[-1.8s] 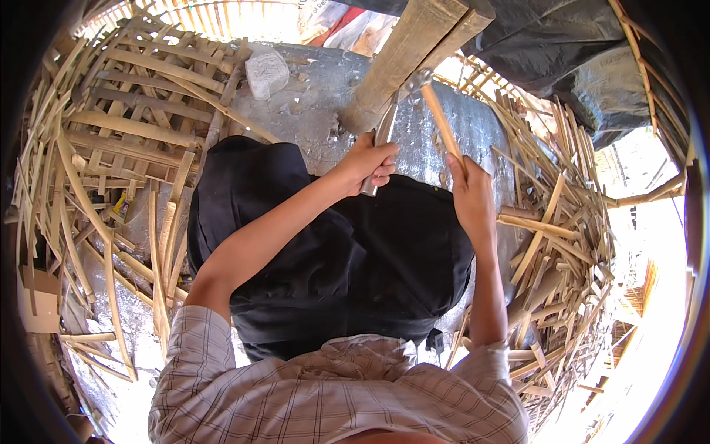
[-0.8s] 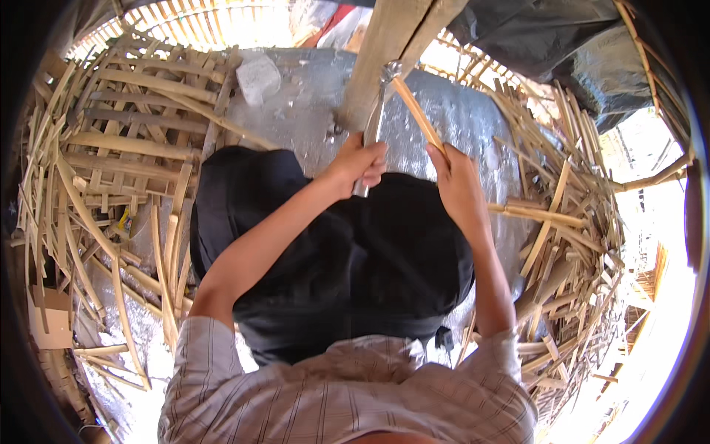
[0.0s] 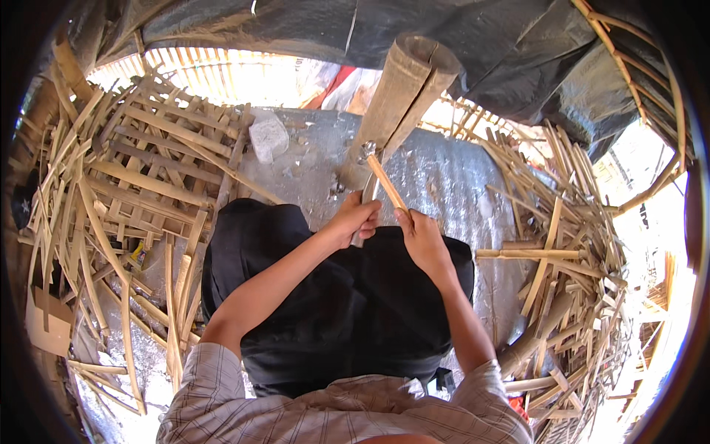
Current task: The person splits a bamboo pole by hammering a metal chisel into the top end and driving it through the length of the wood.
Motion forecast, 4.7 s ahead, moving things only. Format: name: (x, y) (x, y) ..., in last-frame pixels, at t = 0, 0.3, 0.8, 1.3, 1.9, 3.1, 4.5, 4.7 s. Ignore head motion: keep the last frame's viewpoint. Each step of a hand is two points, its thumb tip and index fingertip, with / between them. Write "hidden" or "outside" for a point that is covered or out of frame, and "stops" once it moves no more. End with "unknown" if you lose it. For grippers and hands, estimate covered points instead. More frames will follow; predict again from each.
split bamboo pole: (399, 105) (403, 108) (381, 89) (365, 92) (355, 95) (352, 96) (383, 105) (389, 105)
metal chisel blade: (365, 205) (363, 201) (349, 188) (347, 186) (345, 183) (346, 182) (357, 195) (360, 198)
wooden-handled hammer: (388, 186) (386, 157) (378, 167) (383, 169) (388, 181) (387, 174) (386, 184) (419, 181)
left hand: (382, 203)/(373, 202) (378, 205)/(373, 204) (354, 192)/(361, 196) (353, 188)/(342, 201) (354, 188)/(348, 197) (357, 190)/(351, 196) (370, 201)/(364, 201) (373, 202)/(367, 202)
right hand: (399, 210)/(407, 221) (396, 177)/(407, 190) (386, 192)/(392, 203) (390, 203)/(395, 215) (393, 208)/(398, 220) (391, 203)/(397, 212) (393, 215)/(395, 227) (409, 213)/(409, 224)

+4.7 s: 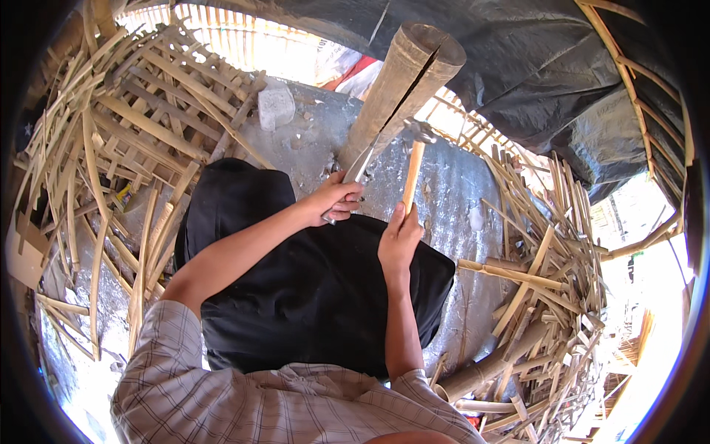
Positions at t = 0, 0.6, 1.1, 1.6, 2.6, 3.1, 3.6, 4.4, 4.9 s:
split bamboo pole: (397, 94) (386, 86) (373, 83) (387, 89) (397, 91) (382, 87) (372, 83) (384, 89) (367, 89)
wooden-handled hammer: (413, 174) (392, 173) (383, 165) (419, 175) (389, 175) (414, 177) (406, 164) (419, 168) (408, 172)
right hand: (397, 203)/(395, 215) (389, 202)/(389, 216) (381, 196)/(383, 210) (397, 199)/(397, 209) (389, 205)/(392, 220) (400, 206)/(401, 221) (395, 199)/(393, 214) (402, 200)/(399, 210) (395, 196)/(393, 208)

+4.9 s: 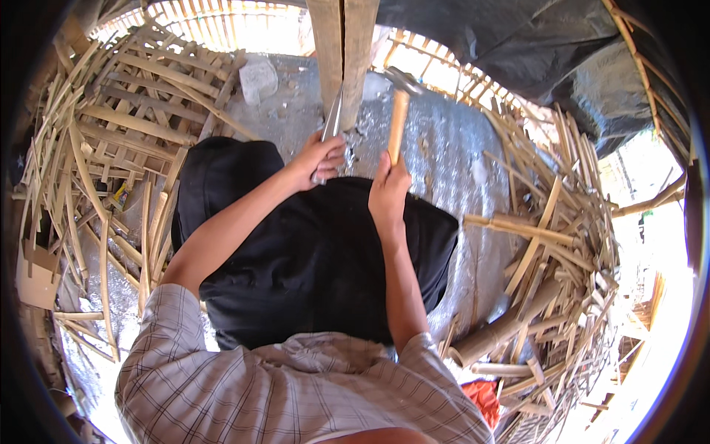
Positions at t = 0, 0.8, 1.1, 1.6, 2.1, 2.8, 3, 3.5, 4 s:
split bamboo pole: (343, 47) (350, 67) (359, 64) (361, 60) (343, 54) (375, 56) (376, 58) (343, 46) (352, 51)
metal chisel blade: (330, 133) (336, 139) (336, 140) (336, 142) (329, 138) (339, 142) (340, 144) (327, 139) (332, 139)
wooden-handled hammer: (396, 125) (406, 133) (389, 124) (397, 143) (363, 127) (409, 121) (382, 138) (374, 134) (381, 129)
left hand: (344, 138)/(336, 144) (352, 146)/(342, 148) (351, 148)/(342, 148) (351, 150)/(345, 149) (345, 143)/(338, 146) (353, 155)/(346, 152) (353, 153)/(347, 151) (343, 144)/(339, 146) (349, 144)/(341, 146)
right hand: (385, 152)/(385, 165) (382, 154)/(384, 165) (374, 160)/(376, 171) (378, 161)/(381, 169) (376, 164)/(378, 121) (409, 165)/(420, 117) (395, 176)/(396, 153) (389, 166)/(392, 157) (381, 167)/(385, 158)

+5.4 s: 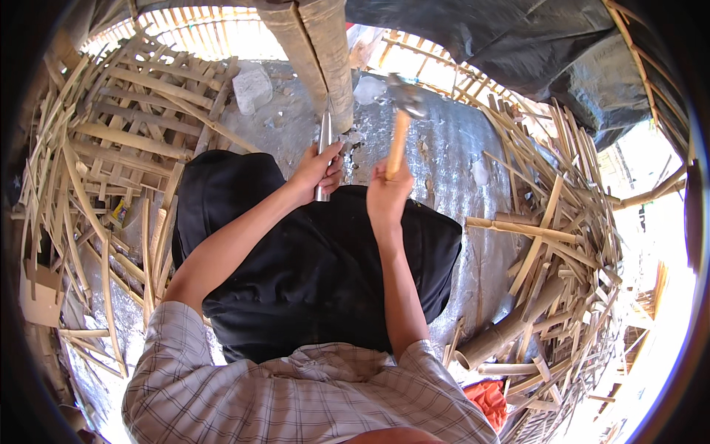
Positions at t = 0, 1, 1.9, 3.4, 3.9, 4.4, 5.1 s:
split bamboo pole: (316, 53) (375, 52) (341, 51) (349, 52) (358, 49) (363, 51) (353, 53)
wooden-handled hammer: (397, 142) (349, 150) (377, 149) (381, 135) (399, 141) (387, 163) (402, 149)
left hand: (341, 141)/(333, 158) (347, 149)/(327, 164) (339, 152)/(327, 161) (343, 152)/(337, 153) (349, 154)/(339, 156) (352, 156)/(344, 156) (345, 161)/(335, 159)
right hand: (383, 167)/(384, 163) (369, 185)/(366, 181) (374, 186)/(376, 184) (391, 171)/(391, 163) (389, 177)/(388, 178) (373, 178)/(376, 174) (386, 179)/(389, 175)

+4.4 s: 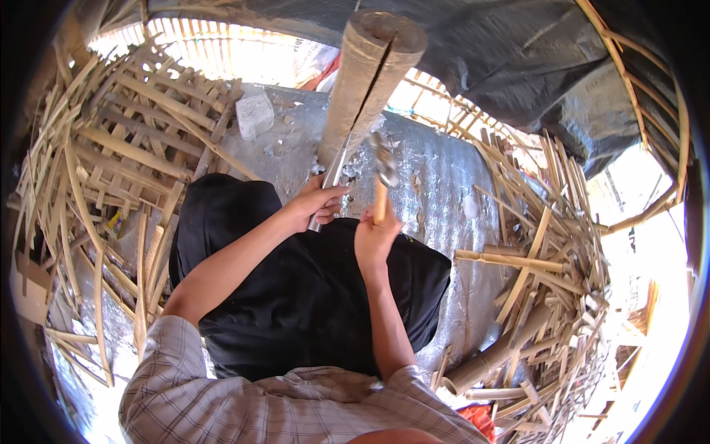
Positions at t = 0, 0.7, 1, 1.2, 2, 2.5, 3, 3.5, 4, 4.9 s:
split bamboo pole: (364, 87) (354, 88) (347, 83) (349, 86) (351, 89) (356, 88) (368, 92) (350, 81) (345, 82) (332, 90)
wooden-handled hammer: (382, 198) (398, 184) (357, 177) (383, 195) (378, 183) (358, 179) (353, 179) (360, 174) (344, 186) (332, 222)
right hand: (368, 211)/(370, 207) (380, 212)/(383, 209) (366, 214)/(370, 208) (368, 210)/(370, 209) (369, 202)/(372, 199) (360, 206)/(363, 198) (351, 206)/(355, 208) (351, 203)/(354, 202) (346, 215)/(352, 196) (320, 233)/(357, 195)

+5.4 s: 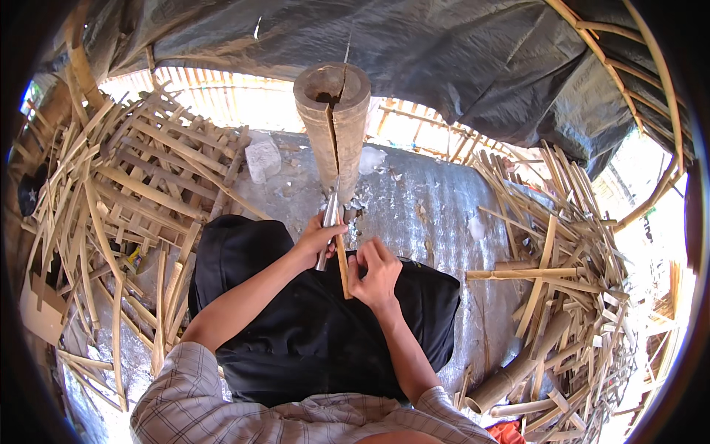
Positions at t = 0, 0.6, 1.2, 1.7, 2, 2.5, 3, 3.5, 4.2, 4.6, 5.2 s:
split bamboo pole: (335, 131) (335, 133) (333, 132) (332, 134) (331, 136) (352, 118) (362, 124) (360, 123) (357, 122) (378, 134) (369, 120)
metal chisel blade: (328, 223) (328, 224) (328, 223) (329, 226) (328, 227) (328, 205) (339, 210) (341, 200) (339, 204) (348, 213) (348, 201)
wooden-handled hammer: (342, 253) (342, 253) (342, 253) (344, 255) (348, 248) (349, 244) (399, 220) (422, 177) (404, 159) (371, 164) (388, 182)
left hand: (348, 226)/(341, 224) (347, 229)/(340, 225) (347, 228)/(339, 225) (347, 227)/(342, 227) (346, 224)/(341, 226) (333, 204)/(337, 207) (339, 199)/(356, 204) (355, 216)/(344, 220) (355, 218)/(347, 220) (360, 227)/(354, 227) (359, 219)/(353, 219)
right hand: (351, 264)/(359, 253) (366, 266)/(371, 251) (338, 265)/(353, 225) (338, 258)/(342, 250) (342, 248)/(345, 261) (347, 246)/(357, 262) (402, 223)/(395, 248) (414, 203)/(408, 228) (402, 191)/(406, 206) (378, 197)/(390, 213) (393, 203)/(400, 213)

